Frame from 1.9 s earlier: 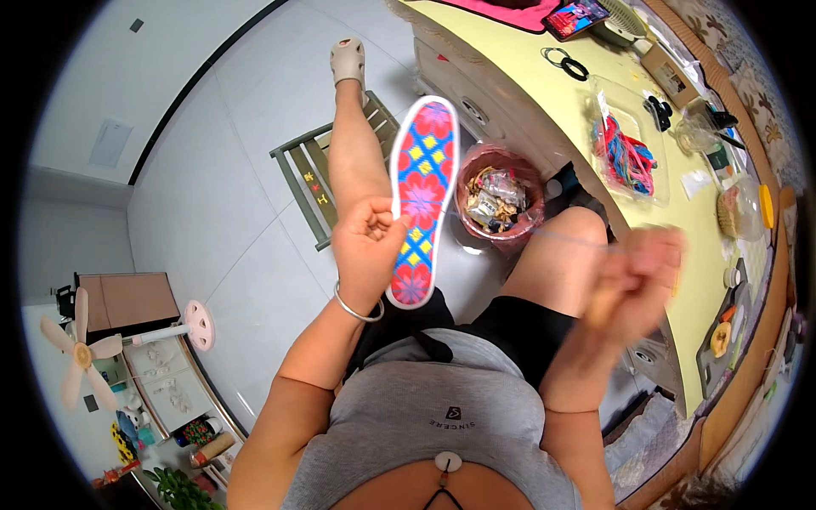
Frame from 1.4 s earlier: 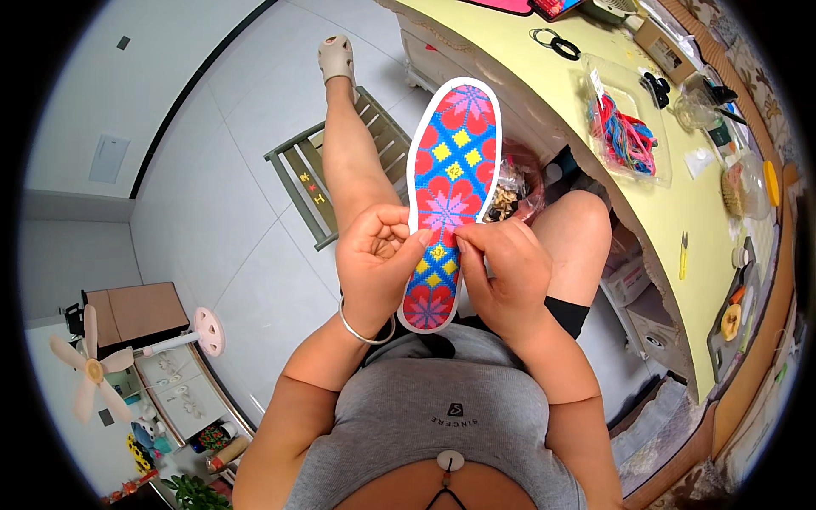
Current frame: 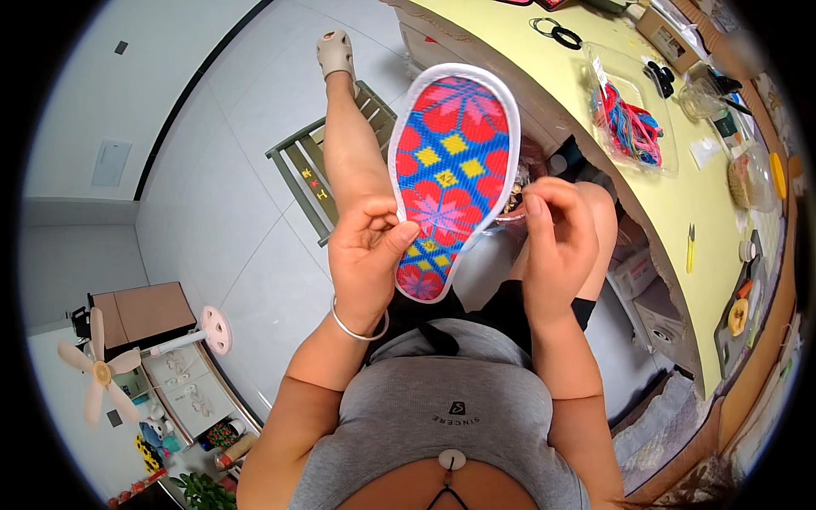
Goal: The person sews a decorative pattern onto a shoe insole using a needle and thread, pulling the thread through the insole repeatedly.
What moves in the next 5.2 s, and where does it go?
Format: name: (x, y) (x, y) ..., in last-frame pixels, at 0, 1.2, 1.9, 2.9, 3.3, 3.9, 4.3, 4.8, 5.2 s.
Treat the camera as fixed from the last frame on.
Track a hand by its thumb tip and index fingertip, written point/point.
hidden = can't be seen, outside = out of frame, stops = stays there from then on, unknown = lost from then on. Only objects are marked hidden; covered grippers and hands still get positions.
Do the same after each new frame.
colorful patterned insole: (450, 185) (459, 199) (386, 206) (465, 219) (450, 198) (431, 194) (445, 198) (452, 196) (465, 192)
needle with blue thread: (513, 200) (501, 217) (423, 226) (445, 223) (453, 222) (548, 197) (441, 224) (438, 229) (446, 232)
left hand: (413, 224)/(407, 203) (424, 219)/(427, 209) (380, 203)/(413, 217) (440, 242)/(433, 228) (430, 233)/(421, 221) (413, 221)/(405, 211) (426, 233)/(416, 219) (429, 237)/(417, 229) (429, 235)/(417, 222)
right hand: (515, 201)/(519, 193) (493, 217)/(494, 210) (446, 234)/(442, 224) (458, 230)/(453, 209) (475, 224)/(476, 214) (577, 199)/(580, 182) (457, 237)/(455, 226) (450, 242)/(451, 235) (458, 230)/(467, 222)

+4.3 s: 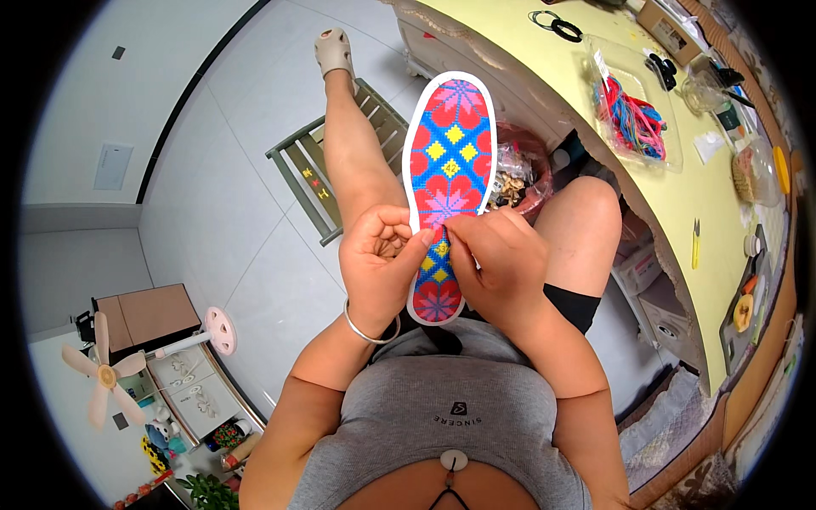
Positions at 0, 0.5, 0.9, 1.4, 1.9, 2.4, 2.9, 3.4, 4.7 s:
colorful patterned insole: (447, 196) (455, 194) (468, 190) (490, 209) (400, 207) (385, 203) (386, 202) (386, 203) (460, 194)
needle with blue thread: (444, 223) (441, 228) (448, 230) (472, 252) (601, 196) (420, 224) (422, 224) (423, 225) (452, 229)
left hand: (428, 232)/(418, 217) (431, 235)/(419, 228) (431, 233)/(419, 221) (444, 240)/(442, 213) (376, 218)/(396, 205) (381, 200)/(423, 210) (379, 202)/(423, 211) (382, 203)/(425, 215) (437, 236)/(433, 211)
right hand: (460, 236)/(458, 225) (453, 241)/(453, 234) (461, 229)/(470, 221) (478, 212)/(462, 193) (679, 186)/(675, 183) (440, 239)/(439, 216) (437, 238)/(440, 231) (439, 239)/(441, 235) (460, 240)/(467, 231)

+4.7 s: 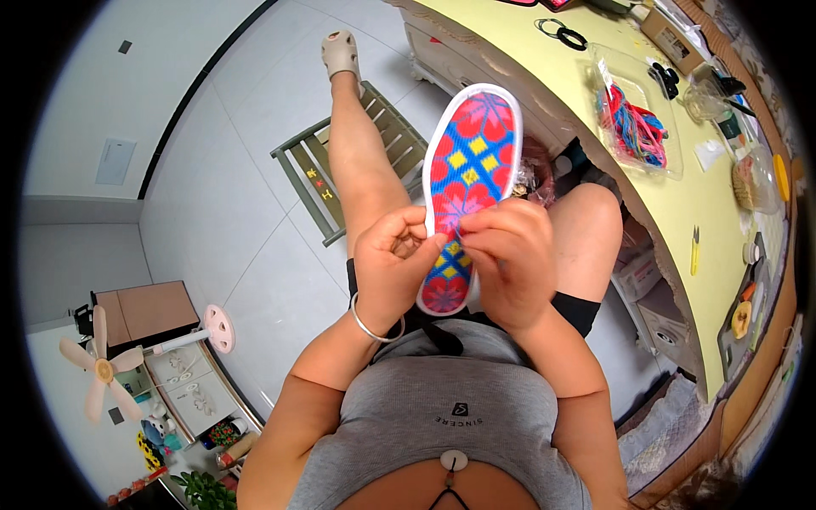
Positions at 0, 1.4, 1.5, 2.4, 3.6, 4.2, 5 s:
colorful patterned insole: (465, 198) (455, 195) (457, 196) (480, 199) (392, 201) (386, 200) (479, 221)
needle with blue thread: (458, 231) (454, 224) (454, 224) (471, 245) (435, 222) (431, 221) (443, 226)
left hand: (442, 238)/(439, 213) (436, 235)/(432, 211) (436, 236)/(431, 214) (443, 235)/(440, 199) (390, 201)/(432, 202) (396, 200)/(435, 201) (450, 246)/(452, 228)
right hand: (465, 241)/(473, 233) (466, 236)/(466, 226) (464, 239)/(467, 230) (471, 217)/(462, 207) (455, 230)/(456, 222) (458, 228)/(457, 218) (470, 224)/(469, 201)

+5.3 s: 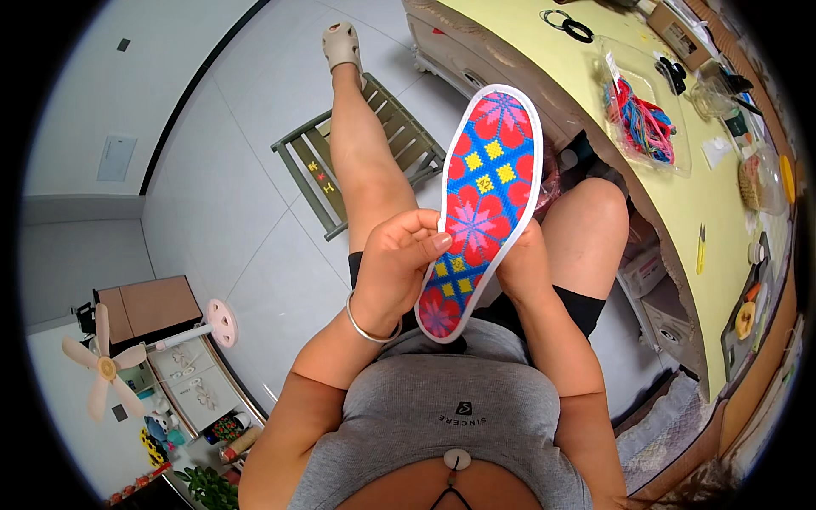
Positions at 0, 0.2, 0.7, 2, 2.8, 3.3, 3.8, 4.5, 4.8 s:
colorful patterned insole: (482, 213) (441, 207) (409, 199) (464, 210) (489, 219) (477, 216) (414, 205) stops
left hand: (445, 237)/(454, 229) (434, 225)/(454, 226) (403, 206)/(444, 215) (437, 230)/(451, 221) (459, 247)/(460, 231) (446, 234)/(461, 228) (407, 202)/(440, 230) (383, 191)/(436, 229) (382, 190)/(438, 230)
right hand: (470, 227)/(467, 210) (468, 229)/(469, 219) (465, 234)/(465, 223) (469, 226)/(471, 213) (477, 221)/(473, 203) (474, 234)/(472, 221) (463, 244)/(464, 234) stops

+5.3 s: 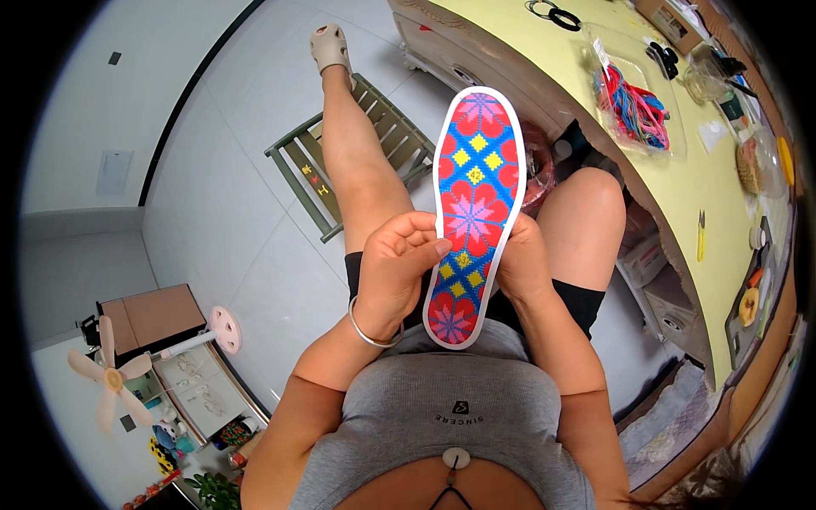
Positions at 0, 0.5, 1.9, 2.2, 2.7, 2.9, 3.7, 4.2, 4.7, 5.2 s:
colorful patterned insole: (471, 214) (459, 197) (447, 188) (456, 185) (466, 189) (483, 202) (384, 197) (381, 198) (463, 207) (457, 198)
needle with blue thread: (446, 226) (459, 221) (443, 218) (442, 226) (460, 245) (469, 249) (428, 217) (423, 222) (435, 221) (445, 221)
left hand: (446, 243)/(448, 225) (441, 235)/(435, 218) (430, 230)/(419, 207) (430, 229)/(420, 209) (428, 227)/(423, 199) (440, 236)/(437, 208) (381, 197)/(423, 204) (379, 201)/(422, 207) (429, 233)/(429, 209) (434, 234)/(426, 203)
right hand: (467, 230)/(461, 210) (477, 229)/(479, 221) (458, 230)/(458, 220) (450, 232)/(456, 221) (478, 204)/(471, 192) (477, 200)/(466, 184) (457, 222)/(456, 217) (436, 240)/(441, 222) (457, 224)/(453, 208) (468, 226)/(469, 216)

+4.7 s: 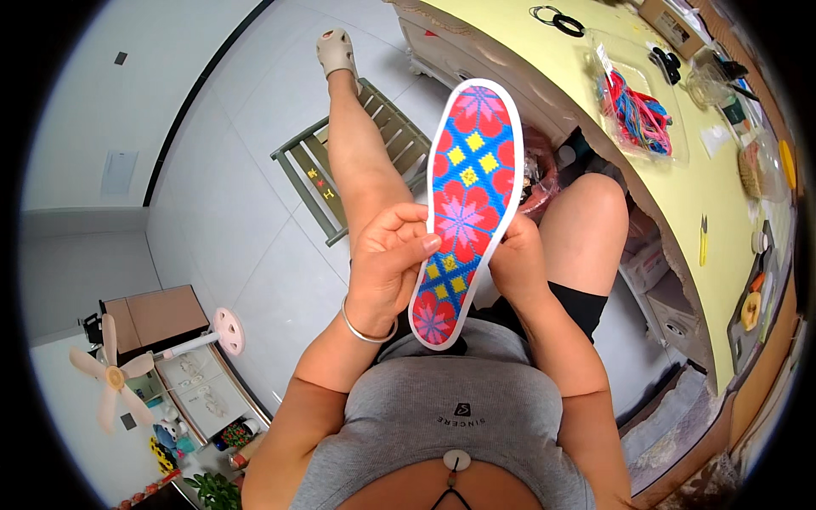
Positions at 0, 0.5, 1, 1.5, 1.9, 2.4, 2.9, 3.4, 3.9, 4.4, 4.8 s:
colorful patterned insole: (467, 212) (461, 202) (421, 188) (455, 193) stops
needle with blue thread: (440, 225) (450, 225) (622, 211) (448, 225) stops
left hand: (433, 237)/(433, 213) (439, 238)/(430, 207) (400, 216)/(388, 193) (430, 232)/(417, 202) (429, 234)/(417, 202) (429, 238)/(416, 206) (431, 236)/(419, 212) (432, 235)/(422, 213) (427, 229)/(418, 202) (430, 232)/(420, 202) (432, 237)/(422, 210)
right hand: (462, 228)/(457, 212) (472, 231)/(473, 221) (716, 218)/(708, 215) (462, 238)/(462, 227) (455, 240)/(458, 232) (454, 241)/(457, 232) (447, 247)/(457, 249) (445, 245)/(454, 248) (458, 233)/(460, 230) (458, 232)/(460, 233) (453, 243)/(459, 241)

